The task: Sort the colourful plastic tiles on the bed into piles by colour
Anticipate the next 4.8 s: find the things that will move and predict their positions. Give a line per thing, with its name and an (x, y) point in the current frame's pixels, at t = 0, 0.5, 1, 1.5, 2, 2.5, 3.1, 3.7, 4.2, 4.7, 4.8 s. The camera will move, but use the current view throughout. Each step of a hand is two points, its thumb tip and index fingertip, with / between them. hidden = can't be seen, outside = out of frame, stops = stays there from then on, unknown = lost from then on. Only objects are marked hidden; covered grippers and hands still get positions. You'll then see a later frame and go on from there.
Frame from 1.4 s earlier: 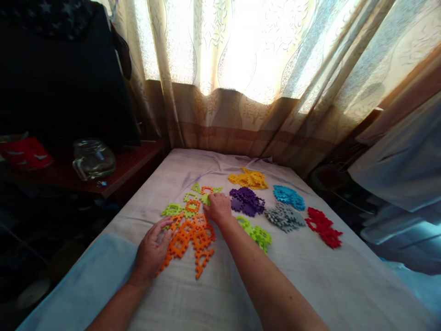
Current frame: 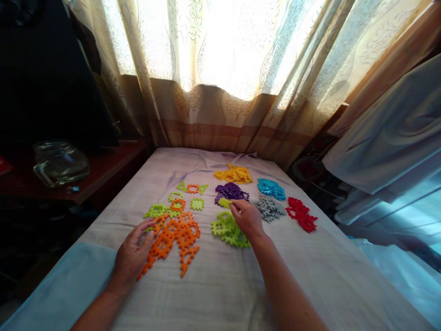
solid lime green square tile: (225, 202) (243, 219) hidden hidden hidden hidden hidden hidden hidden hidden hidden
solid lime green square tile: (197, 204) (197, 204) (197, 204) (199, 202) (243, 218) (237, 218) hidden hidden hidden hidden hidden
lime green toothed tile: hidden hidden hidden hidden hidden hidden (173, 213) (176, 211) (211, 210) (226, 218) (226, 219)
orange square frame tile: (177, 205) (177, 205) (177, 205) (177, 205) (177, 205) (177, 205) (178, 205) (187, 205) (195, 204) stops
right hand: (231, 205)/(228, 203) (239, 220)/(238, 216) (202, 210)/(200, 202) (202, 205)/(203, 207) (250, 214)/(244, 212) (242, 209)/(236, 207) (180, 213)/(180, 210) (174, 218)/(173, 208) (209, 215)/(212, 207) (222, 218)/(223, 216) (207, 216)/(207, 214)

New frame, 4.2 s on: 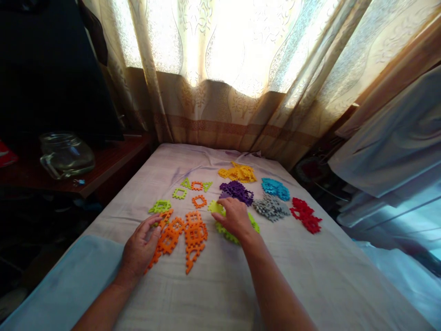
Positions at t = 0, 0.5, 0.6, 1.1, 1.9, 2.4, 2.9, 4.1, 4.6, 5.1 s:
lime green toothed tile: (216, 208) (231, 217) (231, 217) (233, 218) (233, 218) (233, 218) (233, 218) hidden hidden hidden
small lime green tile: hidden (161, 223) (161, 223) (161, 223) (164, 223) (241, 209) (245, 213) hidden hidden hidden
lime green square frame tile: (162, 205) (162, 205) (162, 205) (162, 205) (162, 205) (162, 205) (162, 205) (196, 201) (242, 215) hidden
right hand: (214, 213)/(217, 205) (227, 216)/(228, 214) (213, 214)/(212, 211) (180, 222)/(173, 218) (165, 220)/(168, 219) (249, 205)/(244, 207) (255, 209)/(250, 207) (201, 205)/(197, 202) (261, 229)/(248, 213) (203, 202)/(199, 199)

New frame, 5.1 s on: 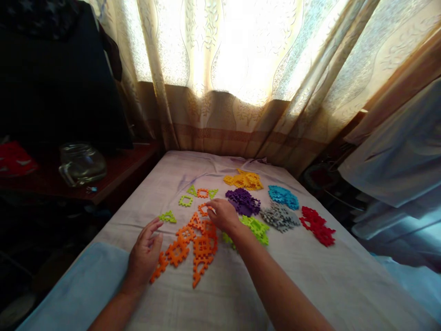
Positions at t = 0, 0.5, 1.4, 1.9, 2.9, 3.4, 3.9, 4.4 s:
lime green square frame tile: (186, 200) (184, 203) (249, 222) hidden hidden hidden hidden hidden
lime green triangle tile: (213, 193) (213, 193) (213, 193) (212, 193) (260, 225) hidden hidden hidden
lime green triangle tile: (192, 190) (192, 190) (192, 190) (192, 190) (192, 190) (192, 190) (191, 189) (208, 199)
right hand: (210, 210)/(205, 207) (185, 208)/(189, 202) (256, 216)/(254, 212) (219, 195)/(211, 188) (266, 231)/(263, 224) (235, 209)/(232, 206) (192, 195)/(192, 194) (215, 196)/(214, 200)

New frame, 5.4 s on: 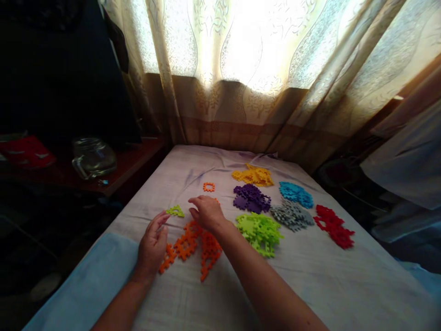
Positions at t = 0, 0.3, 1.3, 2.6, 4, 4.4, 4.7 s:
pile of lime green tiles: (259, 233) (259, 233) (256, 239) (308, 263) (325, 265) (330, 265) (330, 265)
left hand: (166, 227)/(168, 218) (166, 227)/(168, 217) (169, 226)/(168, 217) (169, 225)/(168, 215) (170, 229)/(171, 219) (170, 234)/(174, 224) (203, 275)/(201, 261)
right hand: (191, 210)/(189, 203) (176, 213)/(177, 209) (231, 226)/(234, 212) (284, 260)/(288, 249) (302, 265)/(298, 249) (301, 272)/(292, 262) (254, 265)/(249, 267)

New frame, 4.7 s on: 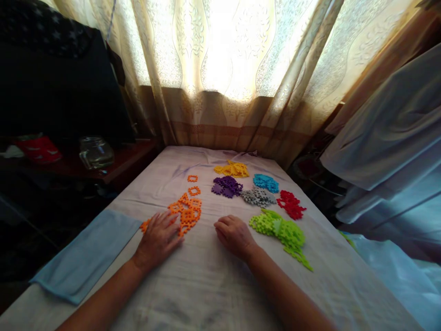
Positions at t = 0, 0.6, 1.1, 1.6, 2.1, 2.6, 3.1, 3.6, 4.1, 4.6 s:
orange triangle tile: (184, 230) (215, 213) (220, 211) (220, 211) hidden hidden hidden hidden hidden hidden
orange square grid tile: (188, 218) (188, 218) (188, 218) (194, 214) (218, 213) (218, 213) (218, 213) (218, 213) (218, 213) hidden
orange toothed tile: hidden hidden (194, 202) (194, 202) (194, 202) (194, 202) (190, 200) (193, 199) (222, 207) (220, 210)
left hand: (180, 237)/(180, 229) (208, 218)/(208, 213) (187, 217)/(185, 207) (192, 220)/(190, 207) (208, 220)/(204, 204) (192, 216)/(192, 213) (188, 204)/(187, 210) (192, 195)/(190, 202) (218, 199)/(217, 200) (191, 209)/(188, 203)
right hand: (218, 228)/(216, 231) (232, 212)/(228, 217) stops

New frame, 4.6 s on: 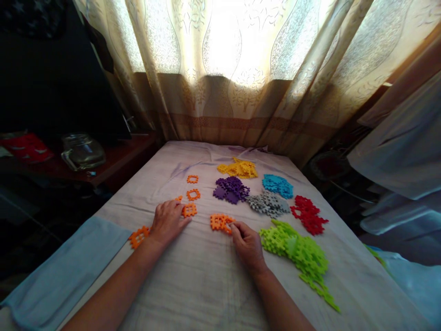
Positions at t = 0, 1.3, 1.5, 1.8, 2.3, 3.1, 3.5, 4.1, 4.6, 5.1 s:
orange square tile: (189, 211) (219, 214) (219, 214) (219, 214) hidden hidden hidden hidden hidden hidden
orange square frame tile: (194, 195) (194, 195) (194, 195) (194, 196) (213, 209) (213, 208) hidden hidden hidden hidden
orange square frame tile: (192, 179) (192, 179) (192, 179) (192, 179) (192, 179) (196, 192) (211, 210) hidden hidden hidden
orange triangle tile: (178, 200) (178, 200) (178, 200) (178, 200) (178, 200) (178, 200) (178, 200) (179, 199) (204, 209) hidden
left hand: (188, 218)/(184, 210) (219, 217)/(218, 209) (202, 204)/(203, 201) (194, 201)/(192, 201) (211, 208)/(209, 205) (194, 197)/(194, 197) (206, 219)/(204, 215) (180, 202)/(177, 200) (189, 206)/(187, 201) (179, 219)/(175, 212)

